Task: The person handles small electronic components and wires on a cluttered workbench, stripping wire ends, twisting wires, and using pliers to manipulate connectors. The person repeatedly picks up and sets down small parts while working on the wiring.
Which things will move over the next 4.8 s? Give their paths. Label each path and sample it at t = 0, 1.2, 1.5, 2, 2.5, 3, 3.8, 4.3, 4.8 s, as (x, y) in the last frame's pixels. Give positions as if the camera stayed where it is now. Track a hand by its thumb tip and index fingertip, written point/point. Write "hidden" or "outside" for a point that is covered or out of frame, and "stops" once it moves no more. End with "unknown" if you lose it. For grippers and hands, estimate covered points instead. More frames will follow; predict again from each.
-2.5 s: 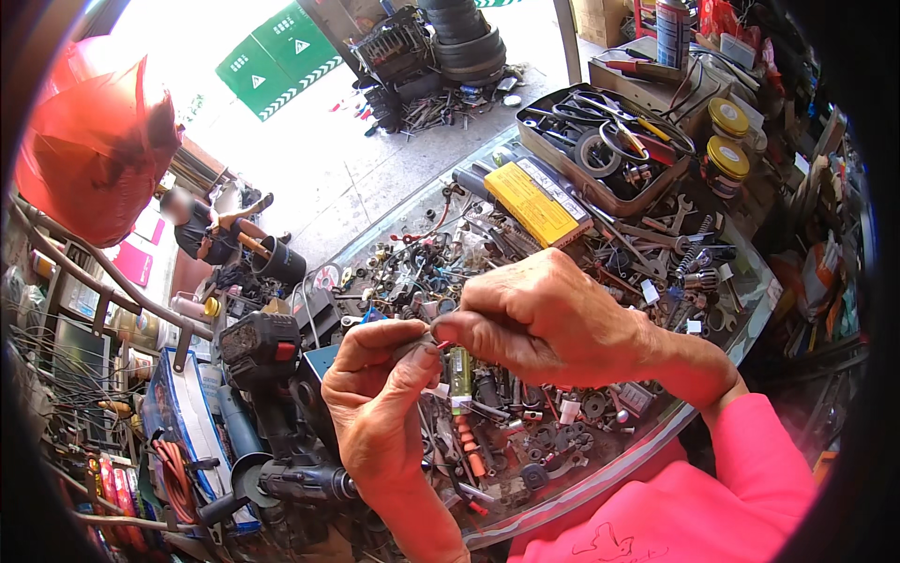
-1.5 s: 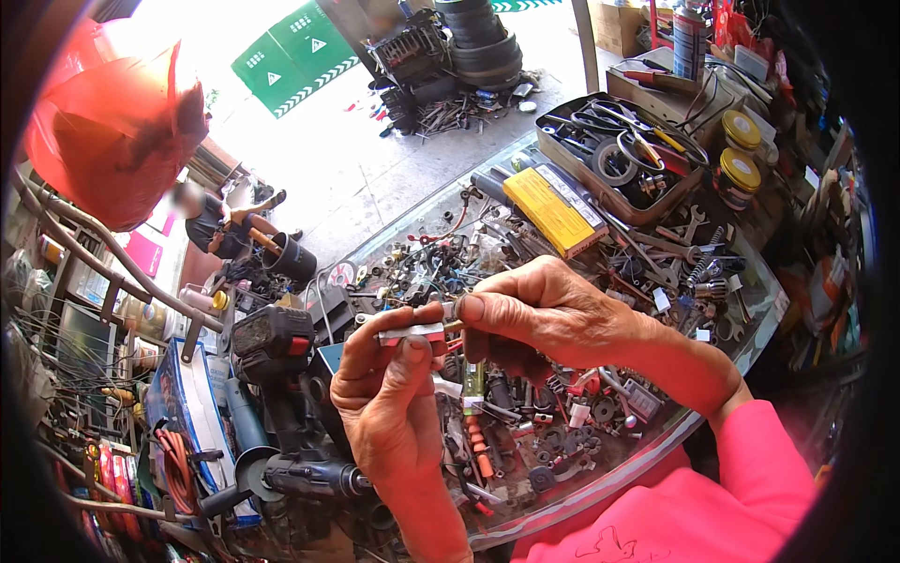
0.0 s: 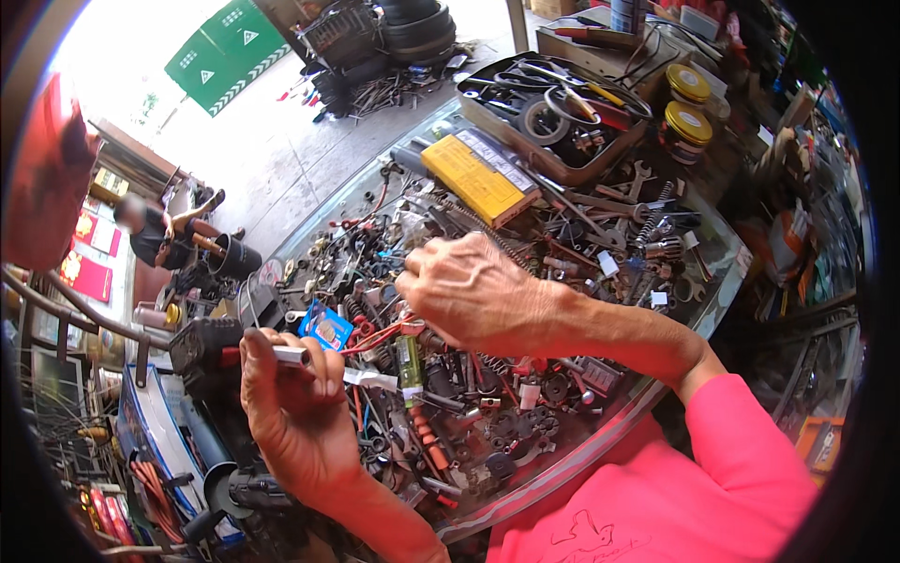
silver hexagonal metal tube: (288, 355) (284, 369) (279, 373) (285, 367) (276, 373) (273, 373) (249, 378) (255, 376) (258, 376)
translucent green-handled screwdriver: (409, 366) (409, 366) (396, 384) (381, 405) (408, 425) stops
red and orange wire bundle: (374, 336) (376, 364) (356, 398) (374, 416) (394, 420) (394, 420) (359, 417) (365, 427) (365, 427)
black cable with white connectors: hidden hidden hidden (370, 338) (366, 281) (416, 333) stops
left hand: (238, 348)/(267, 331) (233, 358)/(261, 352) (226, 361)/(260, 343) (232, 347)/(265, 345) (219, 357)/(256, 350) (218, 358)/(251, 346) (203, 366)/(236, 352) (212, 362)/(238, 353) (214, 357)/(242, 349)
right hand: (432, 309)/(430, 293) (436, 364)/(421, 349) (403, 408)/(393, 392) (445, 440)/(417, 415) (413, 274)/(404, 246) (454, 362)/(450, 355) (419, 441)/(402, 414) (429, 400)/(436, 370) (427, 362)/(424, 320)

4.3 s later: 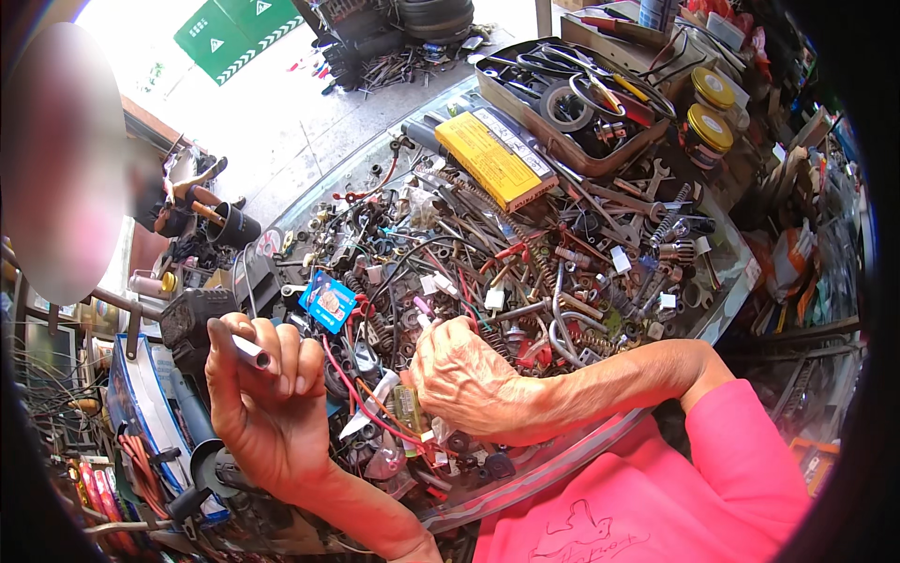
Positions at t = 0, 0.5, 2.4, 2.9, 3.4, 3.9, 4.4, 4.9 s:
silver hexagonal metal tube: (250, 352) (253, 352) (258, 353) (258, 354) (251, 360) (260, 360) (269, 356) (261, 358)
thin metal rod: hidden hidden (467, 306) (474, 278) (467, 257) (467, 257) (470, 300) (443, 296)
right hand: (428, 385)/(438, 353) (428, 344)/(429, 300) (444, 268)/(458, 263) (480, 252)/(483, 248) (507, 255)/(510, 247) (484, 253)/(479, 247) (472, 267)/(477, 255) (446, 268)/(448, 272)

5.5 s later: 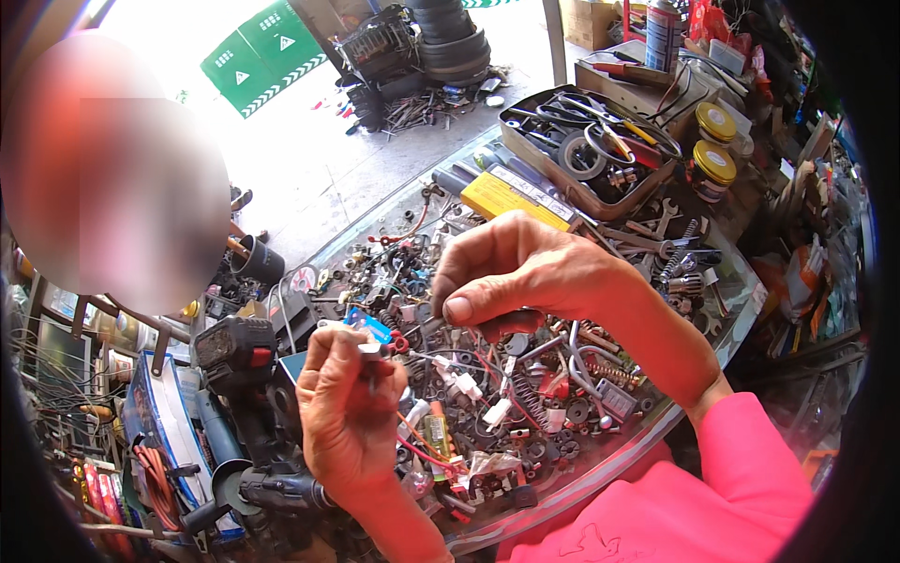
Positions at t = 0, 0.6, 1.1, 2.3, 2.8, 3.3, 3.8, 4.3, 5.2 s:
silver hexagonal metal tube: (360, 345) (386, 341) (369, 342) (382, 357) (206, 408) (198, 451) (201, 452) (198, 454) (180, 464)
blue button battery card: (368, 325) (368, 325) (368, 325) (368, 325) (368, 325) (351, 329) (356, 334) (392, 291) (420, 282)
thin metal rod: (422, 325) (415, 324) (412, 329) (406, 349) hidden hidden hidden hidden hidden
left hand: (324, 342)/(350, 332) (355, 344)/(366, 338) (364, 358)/(361, 326) (349, 349)/(361, 359) (182, 428)/(193, 397) (167, 463)/(179, 441) (169, 460)/(184, 438) (168, 457)/(181, 435) (158, 469)/(161, 438)
right hand: (450, 309)/(439, 314) (443, 315)/(420, 307) (447, 336)/(413, 315) (434, 341)/(450, 335) (480, 330)/(503, 313) (359, 338)/(372, 291) (384, 340)/(381, 310) (407, 282)/(414, 257) (432, 364)/(418, 356)

